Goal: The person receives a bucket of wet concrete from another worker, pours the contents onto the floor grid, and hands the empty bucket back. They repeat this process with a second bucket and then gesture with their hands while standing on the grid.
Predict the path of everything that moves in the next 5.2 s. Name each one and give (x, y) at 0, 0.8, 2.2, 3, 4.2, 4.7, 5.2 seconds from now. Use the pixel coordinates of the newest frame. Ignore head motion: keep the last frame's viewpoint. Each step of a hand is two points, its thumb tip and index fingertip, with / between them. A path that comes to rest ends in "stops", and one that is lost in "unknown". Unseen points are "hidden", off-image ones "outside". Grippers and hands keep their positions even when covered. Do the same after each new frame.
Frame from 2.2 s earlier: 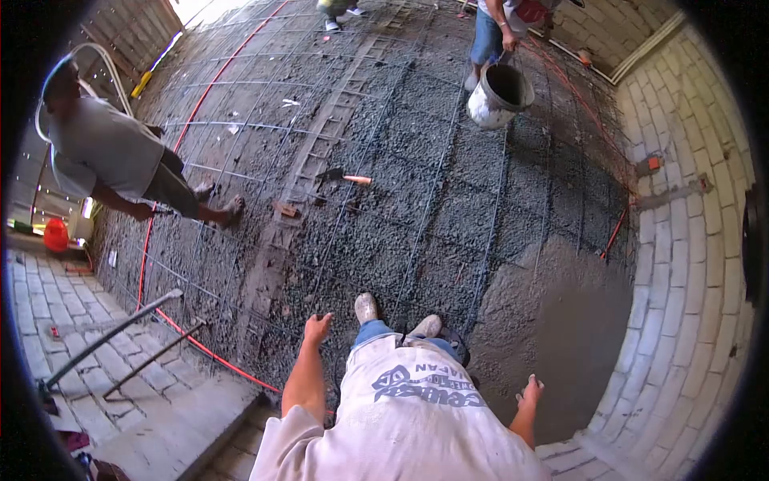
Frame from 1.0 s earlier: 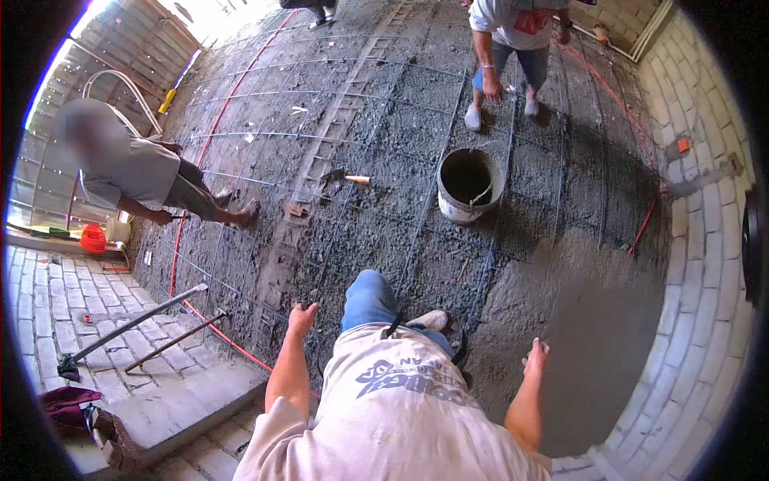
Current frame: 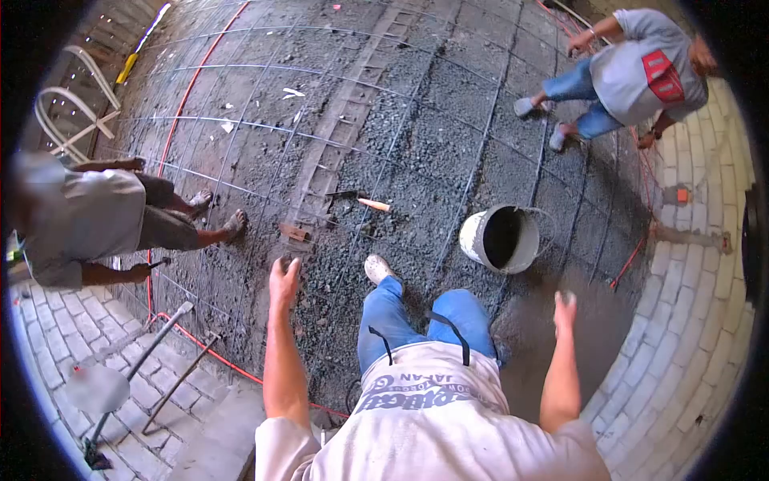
white concrete-stained bucket: (500, 239) (500, 239) (516, 236) (519, 274) (555, 315) (565, 355) (576, 379)
left hand: (296, 260)/(288, 257) (354, 353)/(338, 350) (457, 125)/(446, 124) (497, 234)/(491, 236) (545, 282)/(538, 280) (573, 333)/(573, 327) (584, 370)/(587, 365)
right hand: (557, 293)/(567, 290) (555, 269)/(558, 272) (521, 215)/(518, 227) (566, 312)/(558, 319) (568, 331)/(564, 337) (549, 362)/(542, 368) (544, 375)/(536, 377)

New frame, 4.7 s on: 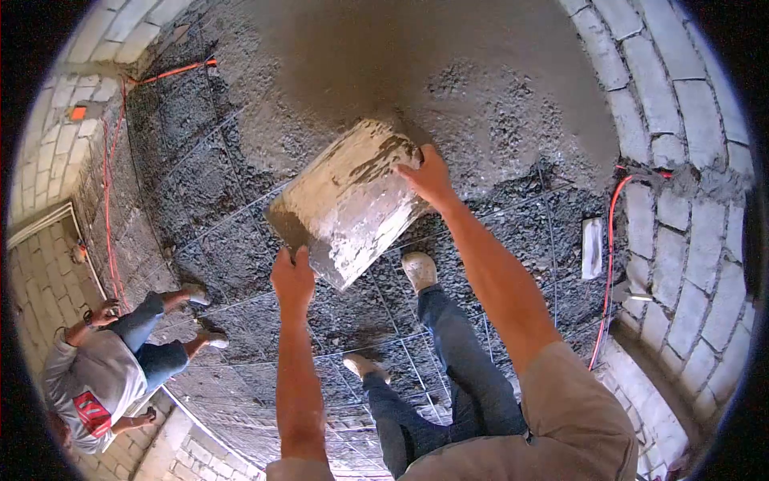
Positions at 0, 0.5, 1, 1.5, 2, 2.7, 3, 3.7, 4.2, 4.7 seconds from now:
white concrete-stained bucket: (351, 198) (363, 147) (387, 106) (347, 109) (347, 147) (242, 390) (243, 420) outside stops
left hand: (302, 248)/(296, 255) (326, 148)/(306, 154) (400, 107)/(378, 99) (430, 126)/(420, 106) (357, 187)/(339, 176) (253, 405)/(261, 403) (340, 441)/(345, 439) (467, 455)/(481, 446) (479, 460)/(490, 449) (468, 459)/(474, 451)
right hand: (397, 168)/(417, 153) (429, 150)/(445, 145) (459, 146)/(462, 151) (462, 166)/(466, 160) (481, 183)/(483, 156) (212, 378)/(218, 367) (228, 417)/(231, 411) (290, 413)/(277, 401) (393, 387)/(395, 362) (462, 417)/(461, 391)

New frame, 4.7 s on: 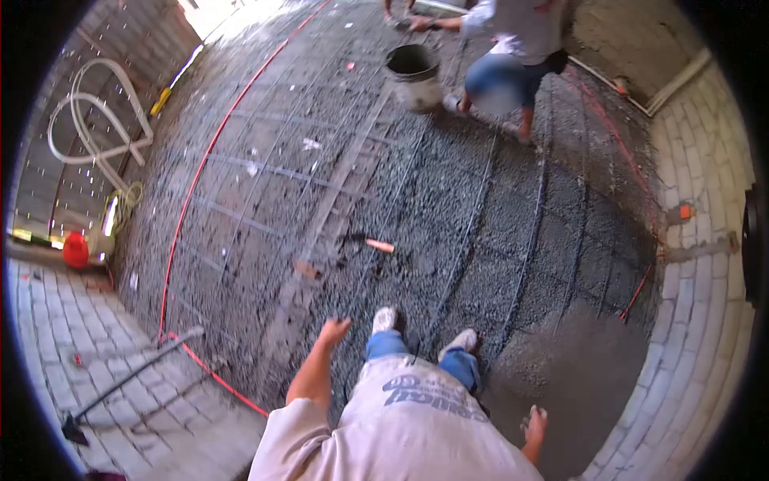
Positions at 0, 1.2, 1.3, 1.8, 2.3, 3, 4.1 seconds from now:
left hand: (352, 324)/(344, 326) (313, 368)/(305, 367) (326, 357)/(316, 349) (345, 353)/(339, 348) (383, 344)/(375, 340) (340, 362)/(334, 347) (336, 363)/(326, 359)
right hand: (534, 407)/(536, 406) (430, 463)/(435, 459) (441, 475)/(447, 470) outside outside outside outside

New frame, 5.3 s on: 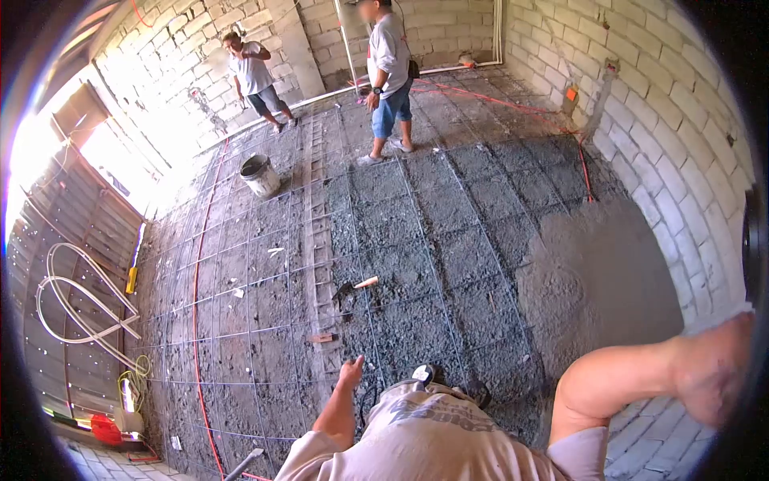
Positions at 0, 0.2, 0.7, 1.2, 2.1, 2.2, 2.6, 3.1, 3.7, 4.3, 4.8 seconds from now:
left hand: (361, 355)/(360, 366) (360, 359)/(357, 365) (358, 374)/(357, 382) (392, 330)/(383, 337) (366, 356)/(360, 365) (367, 347)/(360, 356) (367, 360)/(359, 371) (360, 353)/(355, 363) (354, 358)/(354, 368) (346, 327)/(345, 330) (436, 305)/(426, 258)

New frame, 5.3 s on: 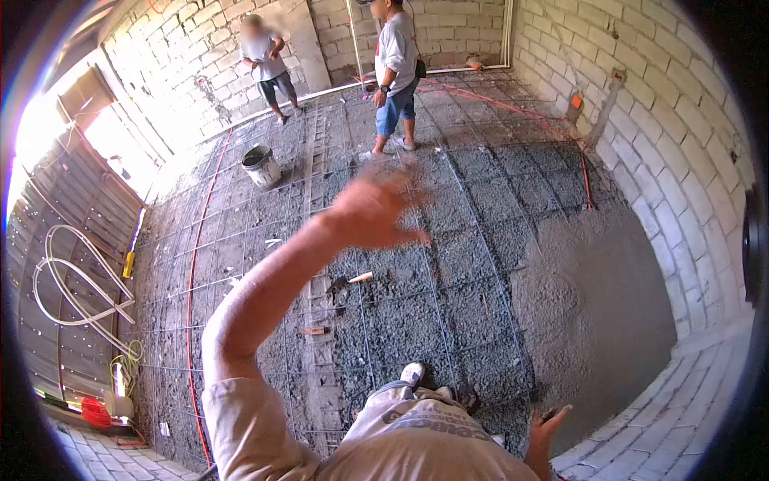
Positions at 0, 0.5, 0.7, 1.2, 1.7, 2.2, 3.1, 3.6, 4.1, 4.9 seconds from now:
left hand: (427, 236)/(430, 188) (312, 377)/(308, 383) (324, 393)/(324, 402) (363, 309)/(358, 307) (346, 346)/(340, 343) (356, 343)/(346, 333) (355, 323)/(356, 331) (363, 331)/(360, 335) (354, 344)/(352, 348) (343, 357)/(337, 346)
right hand: (539, 412)/(567, 405) (534, 424)/(558, 421) (544, 406)/(568, 403) (540, 404)/(567, 405) (531, 431)/(548, 437) (549, 412)/(566, 414) (550, 446)/(534, 443) (553, 449)/(537, 447) (559, 426)/(552, 428) (559, 408)/(546, 416)

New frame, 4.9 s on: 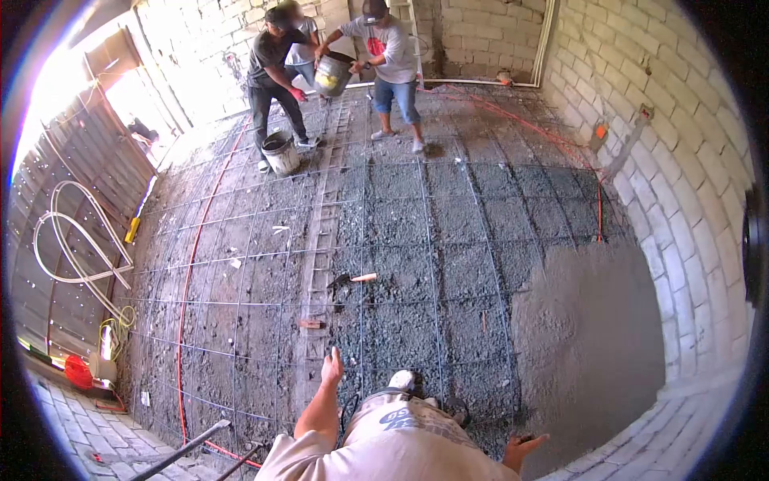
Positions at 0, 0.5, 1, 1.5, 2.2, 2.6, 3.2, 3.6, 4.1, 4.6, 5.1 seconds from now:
left hand: (337, 357)/(333, 345) (328, 362)/(320, 348) (332, 346)/(326, 334) (345, 336)/(342, 338) (366, 324)/(361, 319) (361, 360)/(355, 348) (371, 204)/(361, 193) (434, 198)/(423, 173) (458, 269)/(436, 255) (429, 244)/(408, 233) (277, 139)/(246, 150)
right hand: (542, 435)/(528, 441) (511, 428)/(532, 431) (558, 354)/(563, 362) (548, 357)/(563, 367) (516, 457)/(507, 466) (524, 455)/(519, 458) (551, 343)/(543, 350) (563, 289)/(553, 294) (572, 295)/(560, 302) (564, 269)/(551, 274) (573, 264)/(558, 267)

